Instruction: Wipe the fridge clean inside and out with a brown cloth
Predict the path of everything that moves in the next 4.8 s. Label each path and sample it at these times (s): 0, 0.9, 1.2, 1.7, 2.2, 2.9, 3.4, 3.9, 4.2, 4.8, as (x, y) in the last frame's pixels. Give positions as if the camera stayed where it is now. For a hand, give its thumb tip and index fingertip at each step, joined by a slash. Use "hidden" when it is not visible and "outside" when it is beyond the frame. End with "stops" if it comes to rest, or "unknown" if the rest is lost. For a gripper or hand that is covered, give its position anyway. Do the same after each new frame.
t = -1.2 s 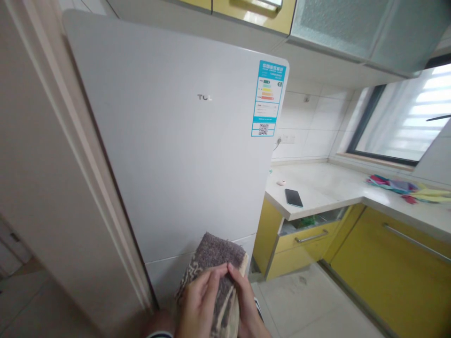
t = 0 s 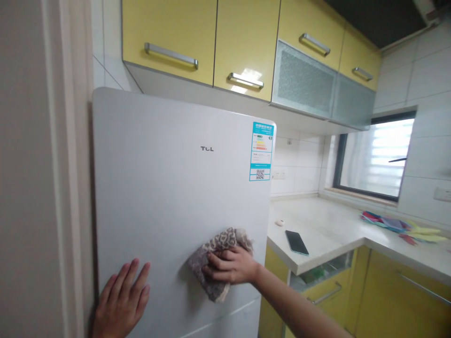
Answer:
brown patterned cloth: (220, 263) (173, 216) (258, 134) (254, 152) (177, 93) (158, 211) (257, 132) (251, 223) (268, 142) (262, 212)
right hand: (216, 267)/(202, 266) (180, 230)/(162, 235) (235, 154)/(244, 131) (243, 169)/(244, 152) (130, 72)/(161, 93) (158, 228)/(145, 227) (240, 150)/(249, 134) (244, 227)/(245, 217) (256, 144)/(266, 133) (254, 223)/(261, 206)

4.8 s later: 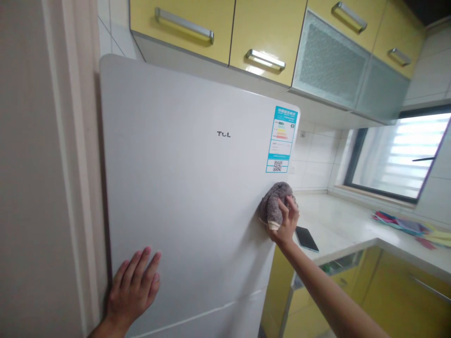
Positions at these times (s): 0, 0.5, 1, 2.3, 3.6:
brown patterned cloth: (276, 206) (301, 159) (275, 285) (271, 150) (174, 287)
left hand: (158, 269)/(158, 255) (156, 268)/(158, 255) (157, 268)/(159, 256) (156, 269)/(159, 255) (109, 328)/(113, 308)
right hand: (267, 217)/(275, 200) (290, 161)/(290, 157) (269, 274)/(266, 278) (251, 160)/(265, 139) (180, 301)/(162, 296)

